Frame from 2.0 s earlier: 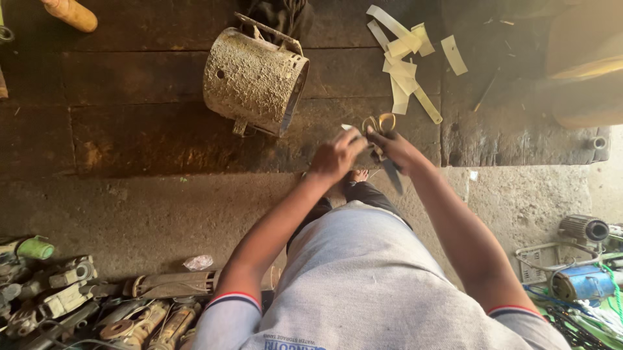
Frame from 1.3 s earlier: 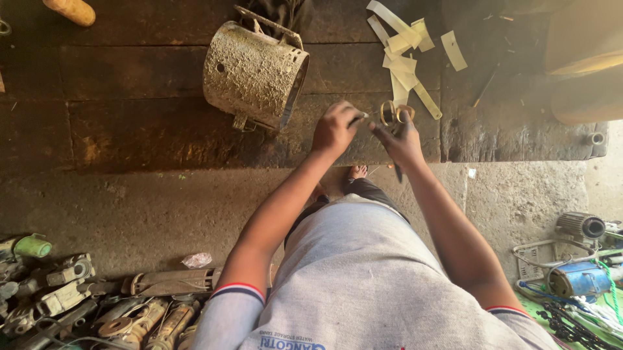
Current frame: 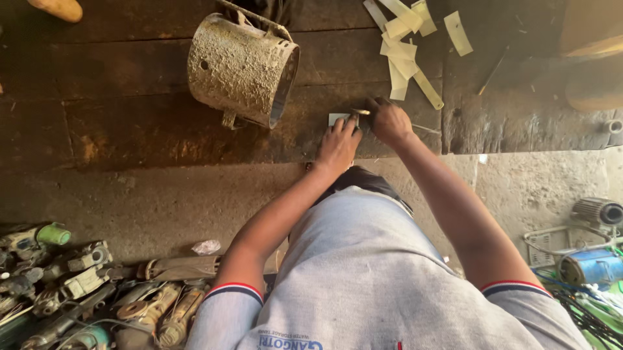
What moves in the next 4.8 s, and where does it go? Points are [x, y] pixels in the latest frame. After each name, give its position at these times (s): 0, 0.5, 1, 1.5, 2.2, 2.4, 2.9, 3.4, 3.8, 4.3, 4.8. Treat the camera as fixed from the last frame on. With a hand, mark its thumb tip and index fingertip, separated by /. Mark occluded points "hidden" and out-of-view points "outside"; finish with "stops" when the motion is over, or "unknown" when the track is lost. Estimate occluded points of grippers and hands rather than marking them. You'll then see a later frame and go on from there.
brass-handled scissors: [387, 118] [393, 98] stops
translucent insulation paper strip: [342, 120] [336, 125] [295, 107] [288, 88] hidden hidden hidden hidden hidden hidden hidden
translucent insulation paper strip: [399, 50] [399, 50] [399, 50] [399, 50] [399, 50] [399, 50] [399, 50] [399, 50] [399, 50] [399, 50] [375, 77]
left hand: [352, 142]/[356, 136] [320, 126]/[319, 116] [291, 132]/[279, 126] [292, 140]/[286, 136] [276, 144]/[266, 140] [204, 127]/[193, 130] [218, 72]/[220, 76] [225, 77]/[223, 83] [226, 77]/[222, 84] [216, 63]/[206, 69] [307, 105]/[300, 98]
right hand: [370, 116]/[366, 101] [339, 137]/[339, 112] [294, 115]/[292, 101] [285, 90]/[283, 81] [281, 86]/[282, 68] [286, 83]/[286, 75] [298, 98]/[296, 85] [297, 96]/[289, 86] [301, 97]/[298, 80] [397, 49]/[427, 22] [404, 85]/[401, 77]

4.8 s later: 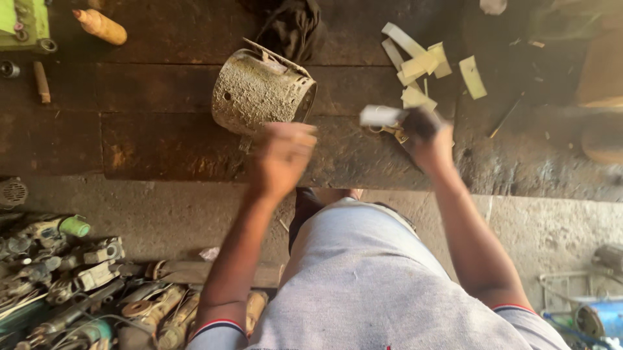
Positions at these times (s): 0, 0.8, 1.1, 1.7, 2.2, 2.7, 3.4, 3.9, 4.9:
brass-handled scissors: [399, 134] [399, 134] [399, 134] [399, 134] [399, 134] [399, 134] [399, 134] [399, 134] [398, 154]
translucent insulation paper strip: [382, 117] [352, 182] [351, 180] [354, 192] [352, 196] [352, 200] [354, 199] [361, 204] [357, 145]
left hand: [310, 143]/[303, 137] [347, 172]/[353, 165] [347, 173]/[344, 163] [341, 190]/[341, 186] [341, 205]/[338, 194] [346, 203]/[347, 194] [353, 197]/[353, 187] [356, 198]/[353, 191] [365, 175]/[363, 159]
right hand: [404, 129]/[402, 122] [363, 179]/[368, 175] [358, 172]/[359, 165] [356, 187]/[356, 186] [352, 202]/[356, 195] [357, 209]/[356, 202] [354, 203]/[360, 192] [362, 199]/[364, 192] [380, 155]/[393, 145]

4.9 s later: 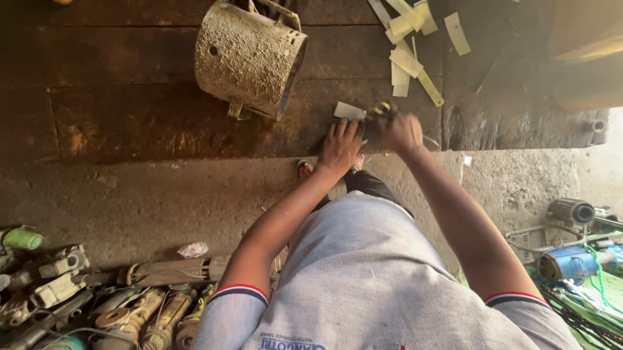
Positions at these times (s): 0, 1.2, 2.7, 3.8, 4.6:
brass-handled scissors: [394, 119] [389, 134] [394, 115] [388, 105] [399, 84]
translucent insulation paper strip: [350, 112] [357, 112] [349, 114] [342, 115] [317, 104]
left hand: [363, 142]/[361, 125] [362, 132]/[373, 122] [352, 140]/[359, 125] [355, 138]/[363, 127] [303, 112]/[292, 105]
right hand: [377, 120]/[389, 108] [374, 120]/[372, 123] [373, 117]/[383, 122] [378, 109]/[376, 93] [320, 114]/[317, 96]

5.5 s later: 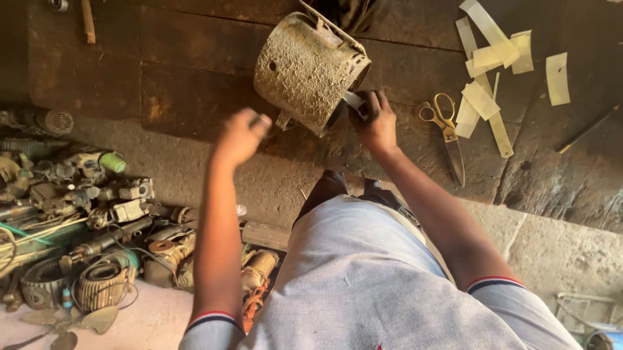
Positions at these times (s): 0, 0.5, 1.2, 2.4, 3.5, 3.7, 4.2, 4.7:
translucent insulation paper strip: [481, 100] [481, 100] [481, 100] [481, 103] [379, 179] [381, 185] [392, 194] [377, 188]
left hand: [268, 117]/[257, 116] [276, 59]/[286, 64] [291, 70]/[293, 74] [222, 40]/[226, 35] [377, 180]/[379, 174] [384, 185]/[385, 179] [381, 192]/[382, 185] [368, 205]/[370, 188]
right hand: [349, 106]/[356, 94] [354, 101]/[358, 95] [353, 120]/[357, 97] [474, 111]/[490, 97] [385, 197]/[385, 188] [389, 190]/[398, 188] [393, 195]/[396, 190] [376, 203]/[381, 195]

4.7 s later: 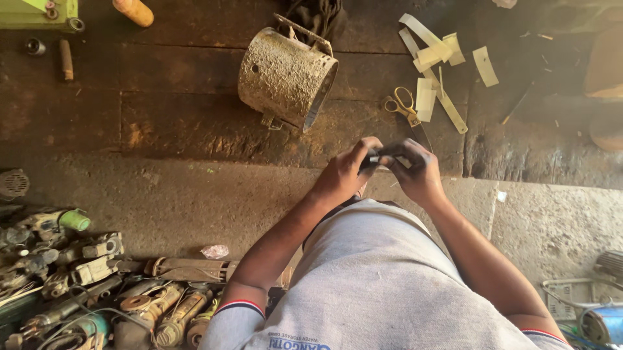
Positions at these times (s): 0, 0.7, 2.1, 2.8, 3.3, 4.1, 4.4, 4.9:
brass-handled scissors: [412, 118] [412, 118] [412, 118] [412, 149] [411, 148] [429, 145] [424, 148] [407, 154]
translucent insulation paper strip: [376, 160] [370, 174] [389, 155] [369, 128] [371, 128] [390, 146] [391, 145] [371, 131]
left hand: [375, 166]/[375, 146] [372, 165]/[375, 158] [386, 150]/[384, 147] [380, 156]/[379, 142] [374, 168]/[378, 146] [386, 147]/[381, 143] [383, 137]/[382, 133] [377, 163]/[379, 150]
right hand: [383, 161]/[386, 153] [380, 172]/[381, 166] [391, 156]/[393, 151] [396, 142]/[400, 125] [390, 143]/[389, 133] [399, 140]/[401, 136] [398, 142]/[406, 134] [393, 146]/[396, 135]

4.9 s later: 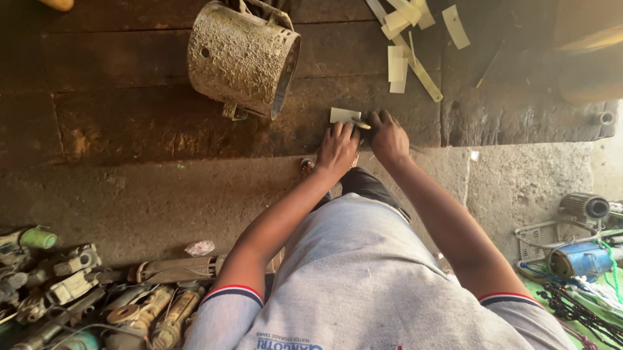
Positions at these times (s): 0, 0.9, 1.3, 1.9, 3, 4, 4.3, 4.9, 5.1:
brass-handled scissors: [384, 134] [388, 113] [400, 101] stops
translucent insulation paper strip: [345, 116] [341, 117] [332, 127] [302, 118] [284, 81] [297, 74] [294, 80] [297, 83] hidden
left hand: [355, 148]/[355, 134] [357, 137]/[360, 132] [322, 122]/[330, 110] [289, 116]/[284, 111] [174, 68]/[177, 63] [200, 68]/[213, 75] [199, 71]/[210, 82] [198, 70]/[212, 75] [202, 70]/[215, 75]
right hand: [369, 128]/[370, 117] [374, 112]/[374, 95] [355, 126]/[358, 101] [303, 127]/[298, 104] [281, 86]/[281, 75] [294, 84]/[296, 61] [295, 86]/[293, 71] [294, 94]/[299, 69] [289, 84]/[290, 65]

